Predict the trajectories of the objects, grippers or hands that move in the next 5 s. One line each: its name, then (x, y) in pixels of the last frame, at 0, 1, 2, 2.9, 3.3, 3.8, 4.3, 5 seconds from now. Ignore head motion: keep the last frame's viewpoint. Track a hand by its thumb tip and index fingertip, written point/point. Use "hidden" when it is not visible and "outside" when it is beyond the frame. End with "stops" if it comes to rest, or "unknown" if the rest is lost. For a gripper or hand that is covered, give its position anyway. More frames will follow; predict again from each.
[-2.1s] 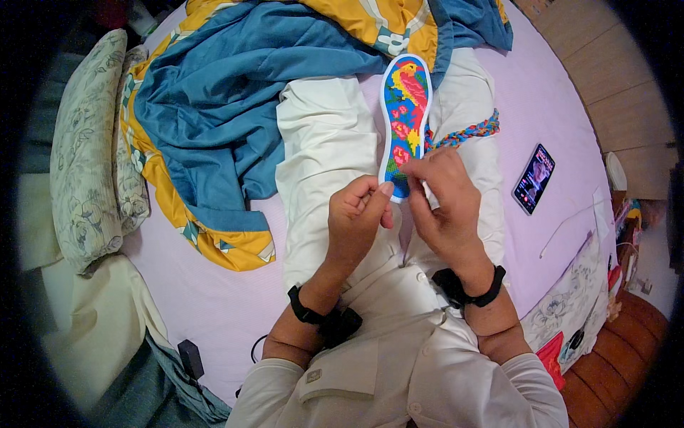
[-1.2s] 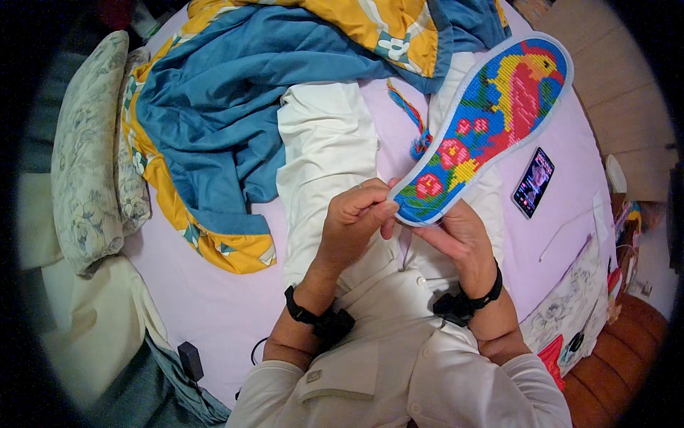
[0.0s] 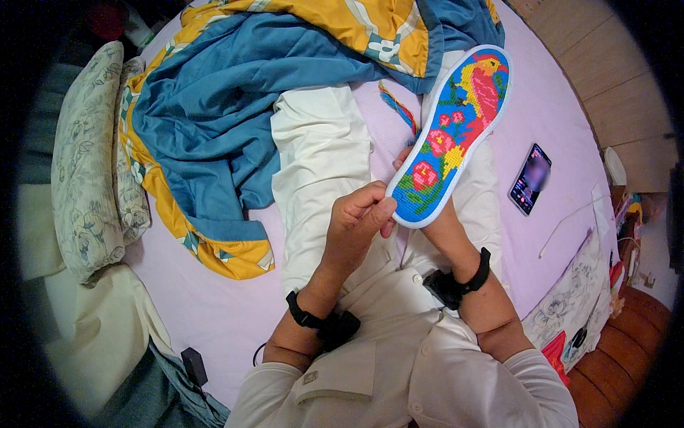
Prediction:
embroidered insole with bird and flowers: (452, 135) (334, 102) (347, 105) (427, 139) (417, 134) (381, 125) (373, 123) (387, 125)
left hand: (391, 201)/(396, 213) (354, 185)/(355, 197) (354, 186)/(364, 199) (377, 193)/(375, 210) (376, 189)/(374, 207) (361, 184)/(368, 205) (356, 184)/(361, 204) (369, 186)/(371, 202)
right hand: (388, 190)/(404, 158) (396, 173)/(394, 166) (385, 192)/(381, 181) (397, 198)/(393, 175) (394, 193)/(383, 179) (378, 176)/(367, 172) (373, 166)/(365, 164) (387, 183)/(387, 172)

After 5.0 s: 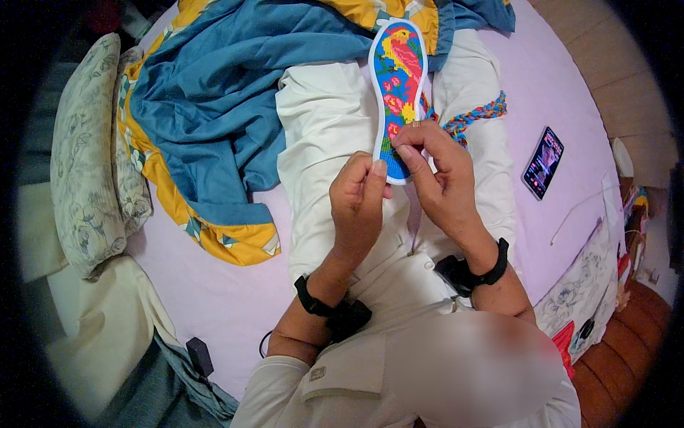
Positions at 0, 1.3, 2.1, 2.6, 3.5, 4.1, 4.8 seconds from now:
embroidered insole with bird and flowers: (400, 100) (388, 98) (389, 100) (399, 98) (416, 86) (414, 95) (416, 97)
left hand: (381, 164)/(384, 181) (370, 161)/(374, 180) (372, 160)/(375, 179) (380, 164)/(382, 179) (397, 183)/(399, 180) (401, 179)/(412, 182) (403, 180)/(411, 185)
right hand: (402, 160)/(402, 149) (421, 162)/(408, 148) (421, 160)/(405, 145) (398, 175)/(392, 153) (416, 163)/(395, 159) (418, 139)/(411, 128) (397, 162)/(401, 145)

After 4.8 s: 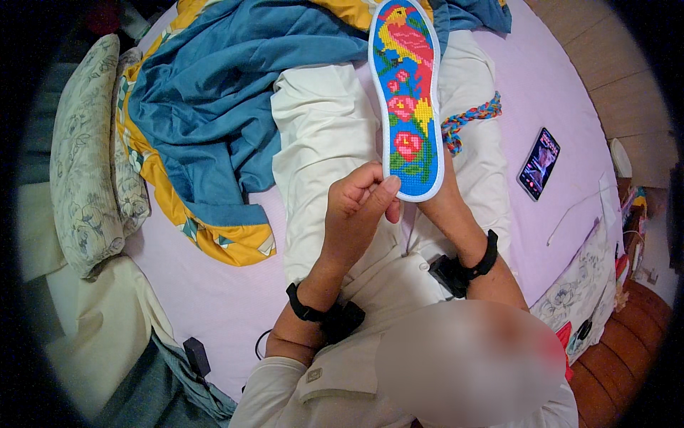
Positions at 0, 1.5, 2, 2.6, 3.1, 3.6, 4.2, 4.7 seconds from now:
embroidered insole with bird and flowers: (408, 98) (407, 104) (398, 103) (397, 100) (389, 90) (387, 93) (386, 98) (392, 97)
left hand: (395, 181)/(403, 186) (383, 170)/(392, 182) (389, 174)/(394, 185) (386, 168)/(394, 173) (383, 163)/(388, 170) (380, 164)/(389, 169) (382, 165)/(388, 171) (385, 170)/(391, 175)
right hand: (390, 163)/(395, 146) (401, 175)/(392, 157) (406, 170)/(401, 155) (455, 143)/(454, 139) (438, 157)/(432, 143) (426, 168)/(418, 150) (427, 169)/(417, 148) (401, 177)/(399, 152)

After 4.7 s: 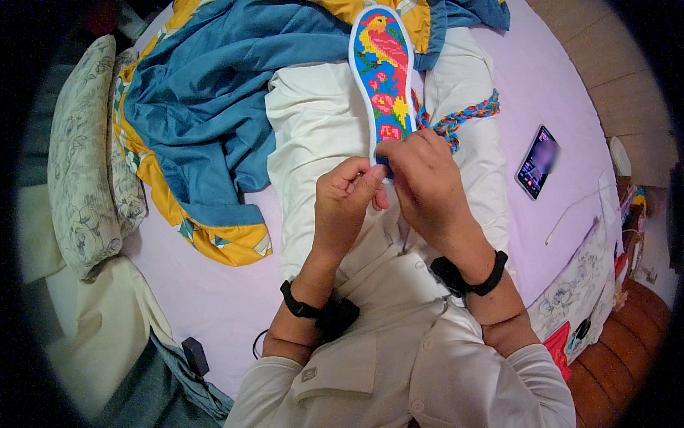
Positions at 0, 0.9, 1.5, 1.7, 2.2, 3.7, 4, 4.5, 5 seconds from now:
embroidered insole with bird and flowers: (387, 95) (416, 85) (405, 79) (413, 91) (413, 95) (405, 86) (407, 88) stops
left hand: (380, 170)/(386, 175) (383, 182)/(386, 186) (386, 183)/(390, 184) (392, 185)/(398, 186) (392, 182)/(396, 187) (383, 167)/(392, 174) (381, 166)/(390, 175) (378, 170)/(391, 172) (377, 173)/(390, 176)
right hand: (396, 177)/(393, 151) (408, 155)/(388, 152) (422, 148)/(401, 131) (400, 154)/(399, 133) (383, 165)/(394, 132) (405, 172)/(393, 177) (407, 172)/(396, 179) stops

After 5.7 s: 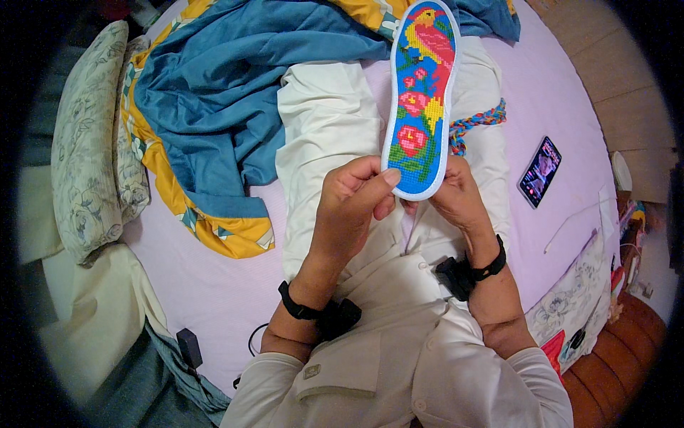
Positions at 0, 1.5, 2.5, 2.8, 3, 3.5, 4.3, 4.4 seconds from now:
embroidered insole with bird and flowers: (421, 97) (413, 83) (397, 91) (395, 93) (396, 93) (428, 80) (443, 101) (443, 102)
left hand: (394, 173)/(404, 179) (388, 164)/(392, 169) (389, 168)/(392, 169) (390, 168)/(393, 171) (393, 171)/(396, 175) (393, 174)/(398, 177) (409, 182)/(410, 190) (408, 182)/(410, 190)
right hand: (413, 177)/(402, 180) (445, 174)/(443, 165) (429, 176)/(420, 155) (426, 178)/(418, 155) (415, 182)/(411, 158) (445, 147)/(441, 146) (412, 157)/(411, 141) (409, 160)/(412, 140)

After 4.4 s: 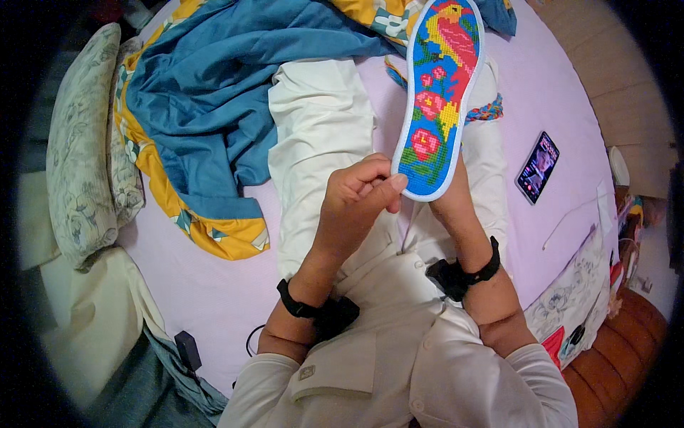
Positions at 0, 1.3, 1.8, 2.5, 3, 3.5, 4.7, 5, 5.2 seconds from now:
embroidered insole with bird and flowers: (438, 97) (423, 99) (429, 100) (426, 100) (434, 101) (431, 94) (438, 104) stops
left hand: (403, 181)/(405, 188) (385, 171)/(394, 174) (386, 172)/(398, 175) (384, 174)/(395, 180) (380, 175)/(395, 175) (378, 176)/(393, 178) (381, 177)/(389, 188) stops
right hand: (403, 158)/(407, 137) (403, 179)/(394, 178) (407, 178)/(399, 181) (407, 176)/(396, 173) (408, 180)/(397, 179) (408, 180)/(396, 180) (410, 181)/(397, 182) stops

